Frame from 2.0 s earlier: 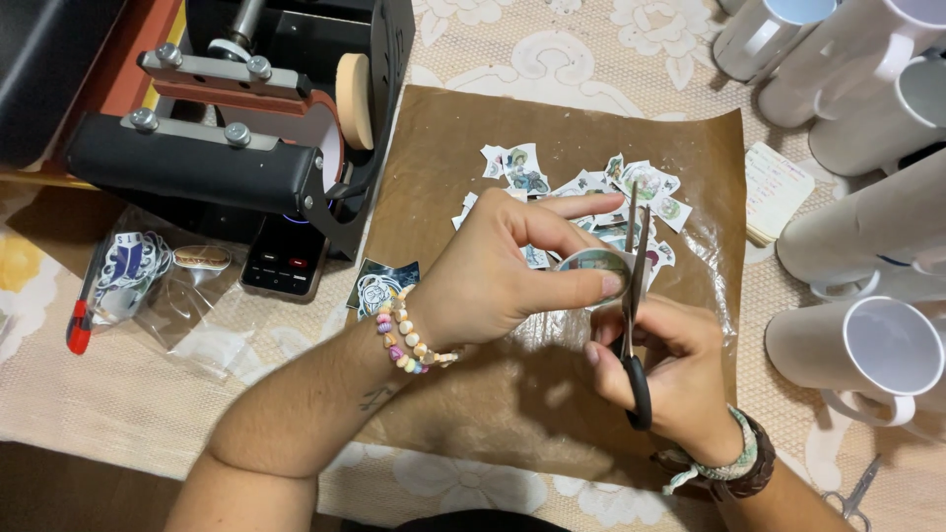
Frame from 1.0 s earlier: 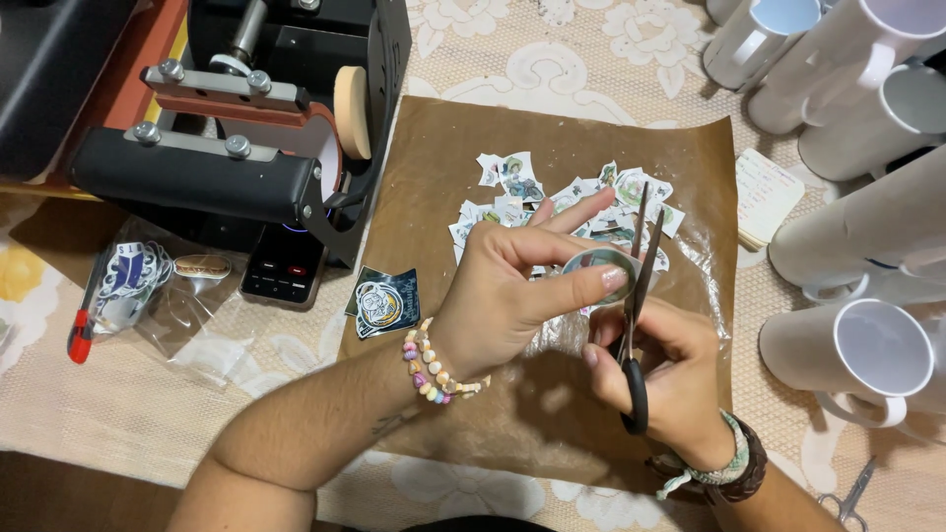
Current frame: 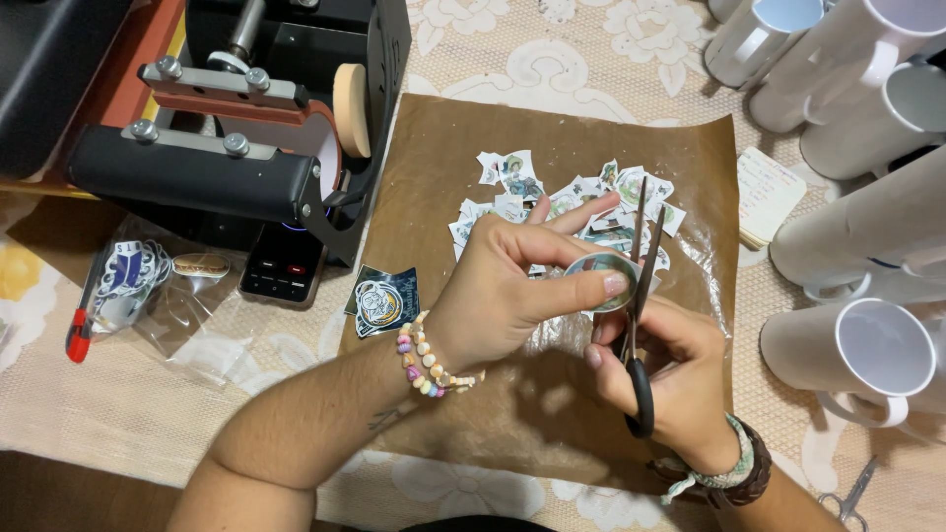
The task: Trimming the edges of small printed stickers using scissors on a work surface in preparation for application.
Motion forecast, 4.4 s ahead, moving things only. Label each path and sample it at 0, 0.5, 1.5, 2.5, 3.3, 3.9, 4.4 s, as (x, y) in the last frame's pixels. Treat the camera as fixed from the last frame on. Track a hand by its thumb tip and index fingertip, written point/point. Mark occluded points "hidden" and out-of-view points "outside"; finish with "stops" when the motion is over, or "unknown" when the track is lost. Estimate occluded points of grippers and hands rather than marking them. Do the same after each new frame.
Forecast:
large black-handled scissors: (633, 328) (627, 337) (637, 338) (636, 337) (630, 332) (669, 309) (830, 302)
round green sticker: (602, 282) (591, 289) (605, 290) (600, 299) (588, 296) (604, 299) (611, 298)
left hand: (618, 287)/(610, 300) (612, 298)/(607, 296) (618, 287)/(626, 276) (616, 298)/(616, 291) (612, 296)/(618, 284) (626, 298)/(634, 286) (630, 306)/(632, 286)
right hand: (590, 345)/(603, 346) (586, 356)/(596, 356) (592, 359)/(603, 357) (591, 360)/(603, 353) (587, 363)/(600, 364) (602, 333)/(635, 336) (791, 362)/(809, 373)

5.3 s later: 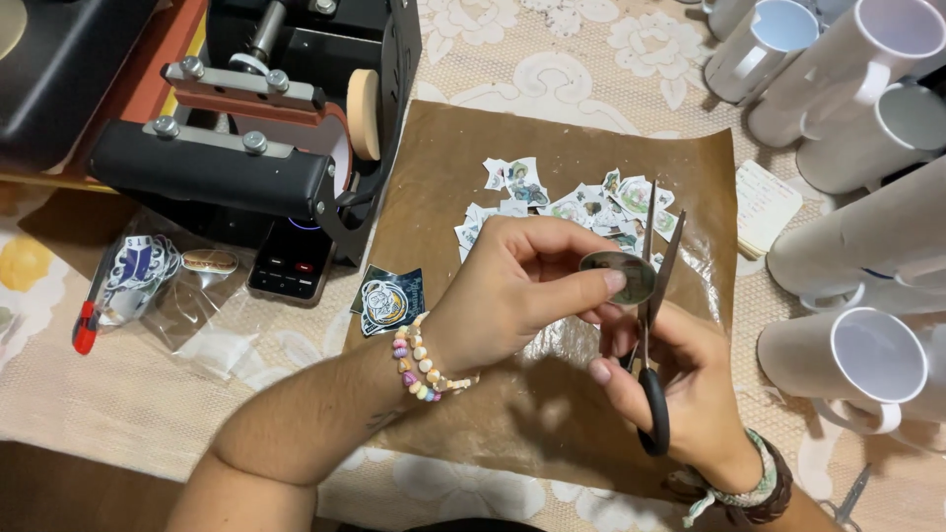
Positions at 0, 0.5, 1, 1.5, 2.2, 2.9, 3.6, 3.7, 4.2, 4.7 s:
large black-handled scissors: (646, 325) (639, 330) (641, 334) (642, 332) (644, 334) (648, 338) (756, 373) (765, 379) (775, 453) (760, 491)
round green sticker: (616, 278) (605, 279) (611, 297) (611, 296) (607, 296) (605, 300) (447, 310) (403, 317) (391, 318) (381, 318)
left hand: (617, 282)/(625, 266) (628, 279)/(618, 305) (633, 296)/(625, 318) (634, 295)/(622, 316) (632, 298)/(619, 324) (626, 303)/(610, 309) (472, 319)/(462, 319) (421, 325)/(409, 317) (415, 316)/(402, 281) (694, 478)/(710, 439)
right hand: (592, 361)/(597, 318) (585, 363)/(611, 361) (591, 363)/(617, 363) (588, 360)/(614, 364) (596, 364)/(617, 370) (602, 373)/(625, 375) (701, 399)/(727, 405) (714, 410)/(738, 408) (736, 488)/(757, 493) outside/(731, 520)

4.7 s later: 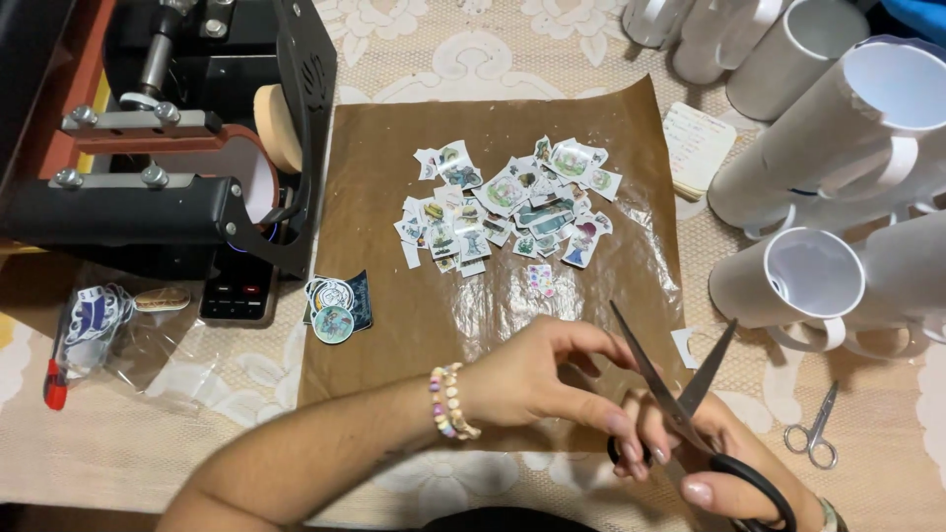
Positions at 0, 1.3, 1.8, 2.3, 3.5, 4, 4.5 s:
large black-handled scissors: (683, 424) (691, 315) (619, 222) (612, 215) (693, 240) (617, 235) (603, 186)
sticker of a figure with maroon hat and blue dress: (582, 241) (582, 241) (582, 241) (578, 243) (560, 249) (521, 230) (512, 231)
left hand: (625, 423)/(646, 383) (614, 350)/(586, 353) (575, 402)/(552, 391) (568, 388)/(539, 381) (581, 291)/(561, 244) (465, 208)/(525, 208) (521, 247)/(530, 251)
right hand: (687, 486)/(666, 457) (654, 346)/(660, 332) (601, 250)/(615, 222) (595, 243)/(608, 231) (613, 253)/(656, 251) (553, 263)/(589, 251) (543, 232)/(568, 209)

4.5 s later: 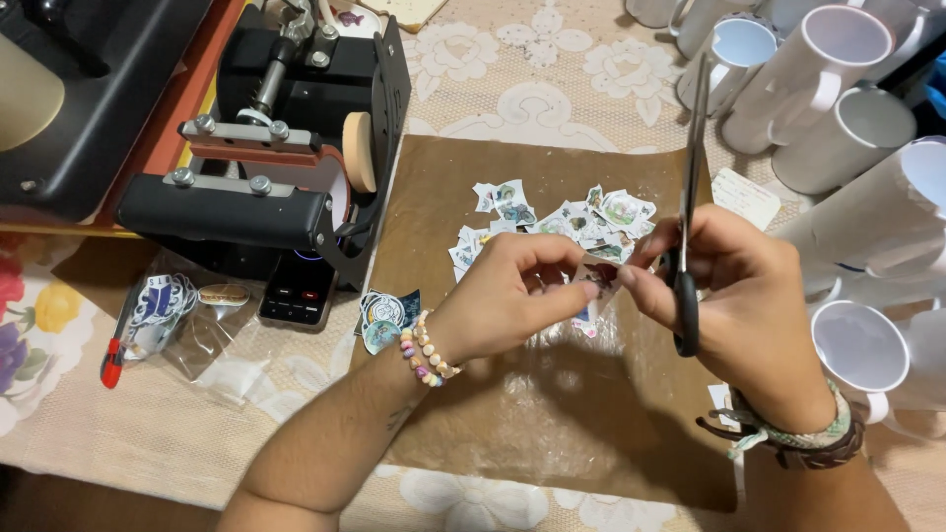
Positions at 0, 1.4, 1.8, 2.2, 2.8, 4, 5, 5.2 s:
large black-handled scissors: (684, 244) (609, 338) (610, 337) (612, 338) (617, 339) (627, 388) (618, 383) (617, 383)
sticker of a figure with maroon hat and blue dress: (602, 275) (561, 271) (566, 278) (566, 279) (568, 280) (607, 307) (609, 320) (607, 320)
left hand: (595, 288)/(601, 293) (585, 288)/(604, 273) (592, 296)/(574, 321) (594, 296)/(586, 314) (594, 301)/(585, 324) (599, 340)/(594, 324) (598, 337)/(599, 346) (599, 337)/(600, 349)
right hand: (621, 278)/(647, 260) (551, 370)/(587, 368) (555, 363)/(589, 362) (557, 363)/(590, 359) (565, 364)/(595, 367) (584, 420)/(611, 419) (580, 412)/(592, 405) (581, 414)/(596, 407)

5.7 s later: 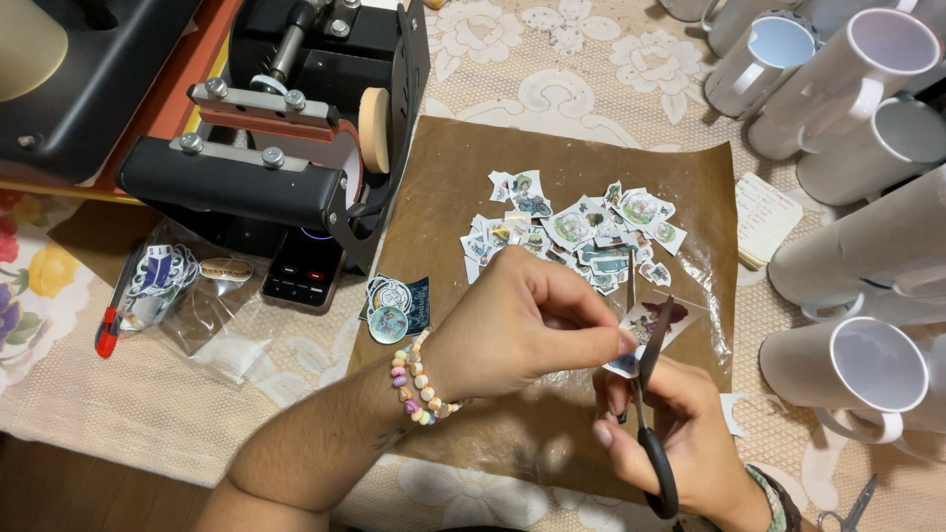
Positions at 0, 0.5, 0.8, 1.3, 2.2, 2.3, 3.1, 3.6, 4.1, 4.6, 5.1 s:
large black-handled scissors: (639, 387) (647, 388) (653, 389) (654, 384) (657, 380) (657, 380) (658, 369) (679, 371) (678, 372) (668, 375) (665, 374)
sticker of a figure with maroon hat and blue dress: (647, 331) (655, 337) (655, 340) (653, 337) (645, 329) (644, 329) (643, 336) (669, 336) (665, 339) (655, 334) (651, 331)
left hand: (636, 344)/(628, 367) (640, 350)/(632, 369) (645, 352)/(637, 375) (647, 352)/(635, 375) (649, 357)/(633, 380) (650, 357)/(635, 380) (659, 370)/(638, 380) (657, 337)/(660, 343) (653, 347)/(652, 335) (642, 329)/(643, 315) (641, 324)/(641, 307)
right hand: (595, 417)/(618, 418) (598, 419)/(623, 417) (603, 418)/(626, 415) (605, 413)/(630, 413) (608, 407)/(630, 406) (607, 406)/(628, 405) (606, 402)/(631, 408) (622, 388)/(649, 397) (626, 394)/(641, 400) (617, 399)/(636, 402) (611, 398)/(638, 404)

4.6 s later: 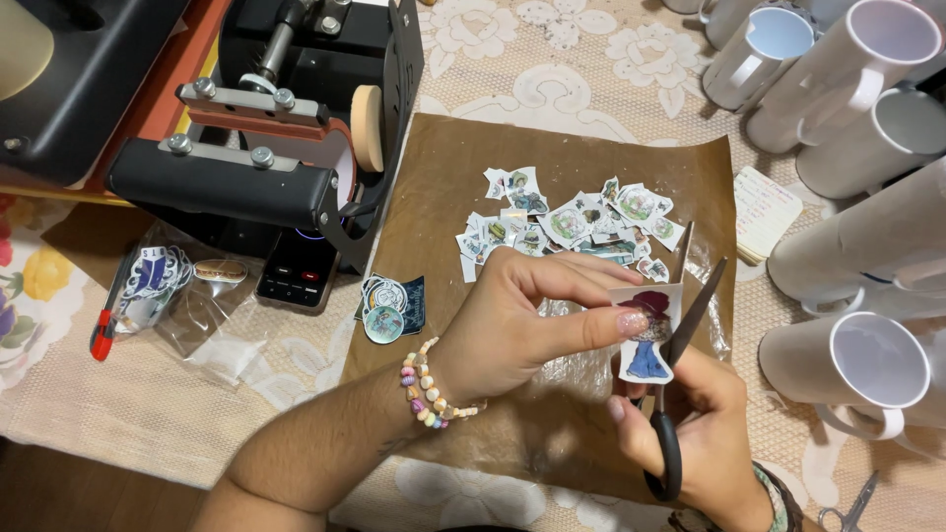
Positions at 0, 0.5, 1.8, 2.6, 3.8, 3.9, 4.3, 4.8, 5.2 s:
sticker of a figure with maroon hat and blue dress: (647, 332) (644, 329) (650, 337) (637, 334) (616, 334) (617, 333) (635, 339) stops
left hand: (634, 328)/(635, 313) (634, 322)/(633, 305) (639, 332)/(632, 332) (636, 319)/(639, 306) (628, 320)/(624, 313) stops
right hand: (612, 398)/(631, 400) (606, 396)/(633, 403) (614, 391)/(625, 365) (612, 394)/(647, 401) (604, 405)/(630, 402) (603, 404)/(628, 401) (615, 398)/(644, 398) stops

